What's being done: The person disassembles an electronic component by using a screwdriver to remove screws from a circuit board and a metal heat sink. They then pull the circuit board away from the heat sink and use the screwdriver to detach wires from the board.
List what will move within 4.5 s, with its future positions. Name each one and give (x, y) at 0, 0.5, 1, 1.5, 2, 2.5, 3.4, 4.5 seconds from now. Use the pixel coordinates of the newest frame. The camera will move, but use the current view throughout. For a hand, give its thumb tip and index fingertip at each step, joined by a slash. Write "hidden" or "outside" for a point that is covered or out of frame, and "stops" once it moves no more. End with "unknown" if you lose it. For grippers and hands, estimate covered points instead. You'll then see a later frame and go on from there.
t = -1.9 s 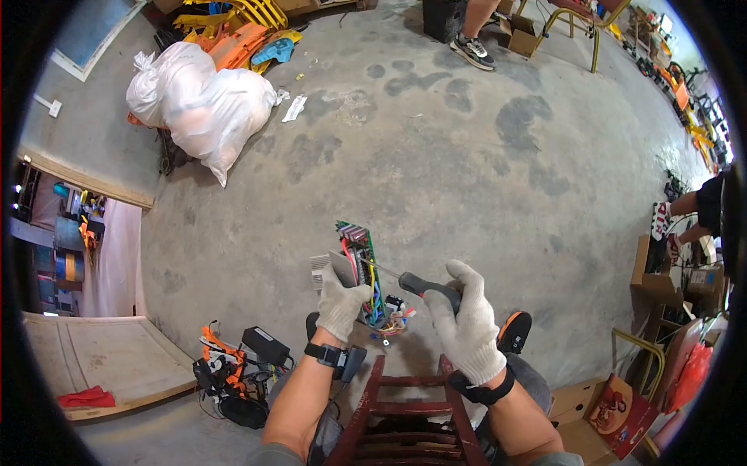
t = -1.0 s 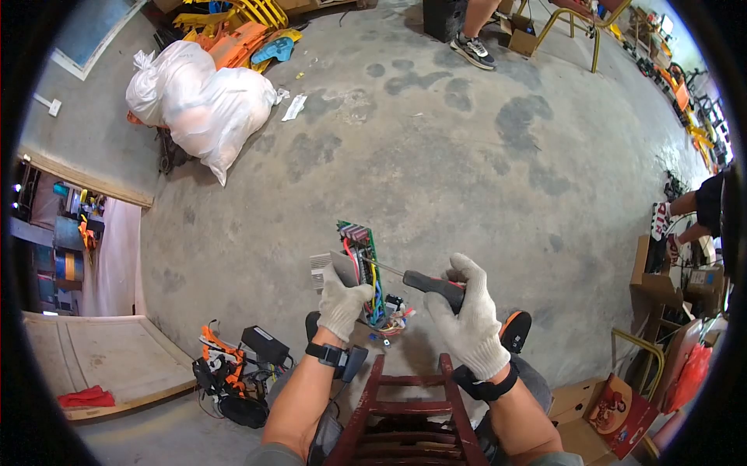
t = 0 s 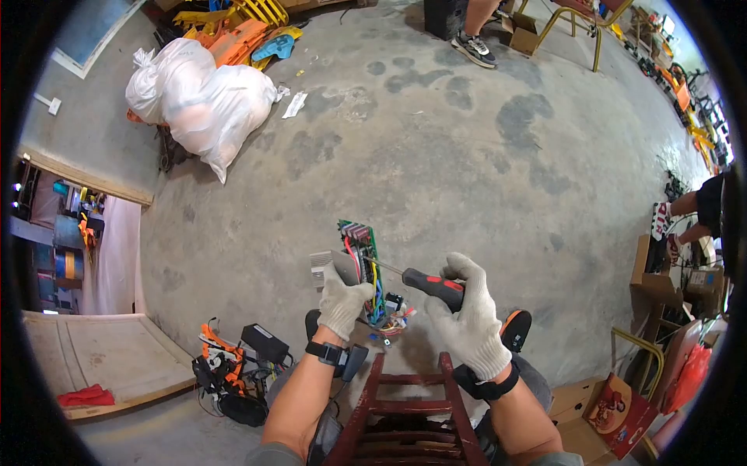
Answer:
screwdriver with black and red handle: (414, 278) (414, 277) (414, 277) (414, 275) (414, 278) (413, 279) (455, 258) (430, 294)

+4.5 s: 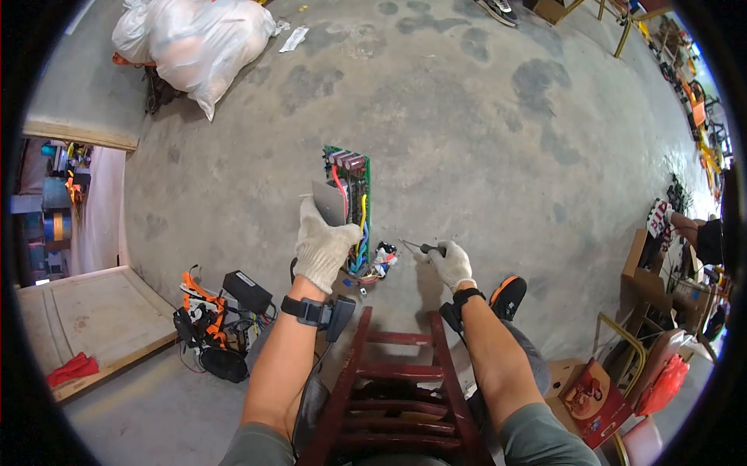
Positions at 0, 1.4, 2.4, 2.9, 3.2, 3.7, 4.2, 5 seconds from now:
green circuit board with wires and metal heat sink plate: (351, 207) (354, 209) (355, 210) (364, 209) stops
screwdriver with black and red handle: (426, 248) (427, 248) (447, 225) (449, 224) (440, 224) (434, 226) (432, 225) (427, 223)
left hand: (358, 230)/(324, 203) (358, 233)/(327, 205) (363, 227)/(352, 207) (373, 229)/(364, 205) stops
right hand: (431, 251)/(439, 245) (435, 250)/(442, 246) (489, 241)/(476, 225) (489, 241)/(479, 226) (477, 243)/(470, 227) (468, 242)/(466, 228) (466, 244)/(465, 226) (459, 245)/(462, 225)

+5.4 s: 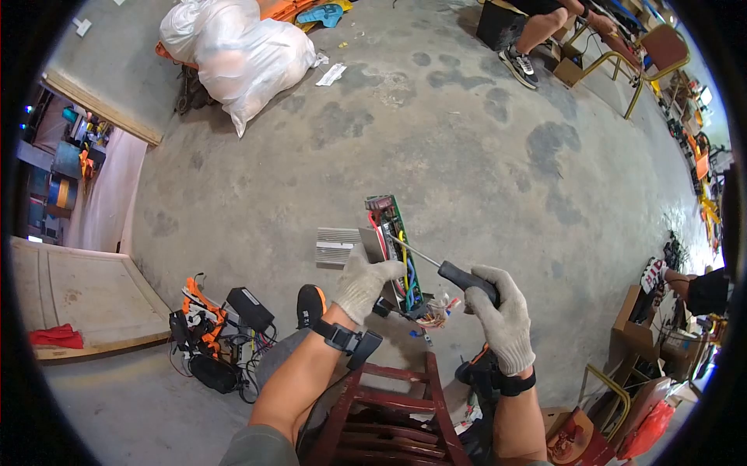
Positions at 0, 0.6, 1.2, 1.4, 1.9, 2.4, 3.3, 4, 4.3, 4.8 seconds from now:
screwdriver with black and red handle: (447, 269) (450, 276) (461, 273) (458, 271) (467, 272) (476, 272) (482, 274) (480, 277) (480, 277) (486, 275)
left hand: (400, 266)/(391, 253) (400, 265)/(389, 251) (397, 260)/(388, 247) (399, 258)/(389, 244) (391, 249)/(392, 241) (366, 245)/(391, 237) (355, 242)/(402, 229) (356, 241)/(405, 226) (357, 245)/(406, 228) (348, 243)/(400, 228)
right hand: (472, 291)/(476, 274) (474, 296)/(480, 278) (489, 290)/(489, 276) (490, 287)/(485, 276) (503, 285)/(493, 279) (513, 284)/(501, 279) (515, 285)/(507, 280) (512, 286)/(504, 286) (513, 286)/(504, 289) (517, 285)/(510, 284)

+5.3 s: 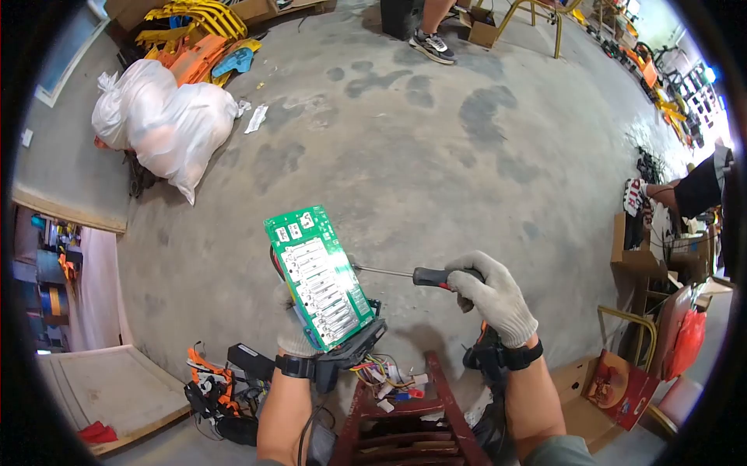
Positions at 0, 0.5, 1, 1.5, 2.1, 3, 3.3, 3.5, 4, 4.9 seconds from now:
green circuit board with wires and metal heat sink plate: (316, 281) (317, 279) (319, 280) (322, 281) (334, 283) (334, 283) (331, 281) (327, 281) (333, 275) (335, 274)
screwdriver with black and red handle: (423, 276) (424, 276) (421, 276) (423, 276) (424, 271) (427, 270) (433, 266) (443, 256) (417, 271) (410, 272)
left hand: (282, 282)/(328, 253) (279, 290)/(326, 252) (286, 288)/(328, 253) (295, 287)/(333, 256) (312, 292)/(341, 265) (308, 289)/(339, 262) (313, 284)/(333, 261) (327, 281)/(331, 262) (345, 283)/(328, 270) (347, 284)/(322, 271)
right hand: (455, 278)/(451, 273) (455, 278)/(451, 273) (453, 278)/(449, 274) (451, 283)/(448, 269) (450, 273)/(455, 251) (452, 271)/(457, 255) (461, 267)/(464, 251) (475, 258)/(477, 243) (453, 275)/(456, 255) (440, 279)/(445, 259)

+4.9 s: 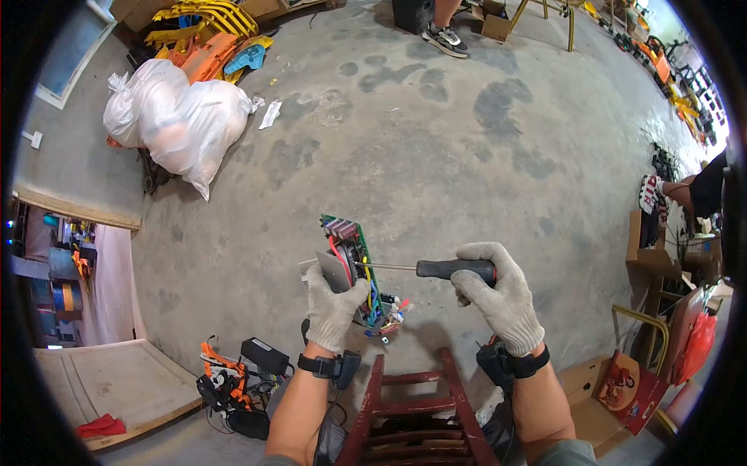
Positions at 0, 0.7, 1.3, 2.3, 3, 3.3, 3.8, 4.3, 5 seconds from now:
right hand: (456, 276)/(462, 255) (456, 273)/(460, 255) (452, 284)/(458, 259) (448, 281)/(463, 251) (446, 281)/(462, 252) (448, 281)/(464, 252) (448, 284)/(463, 253) stops

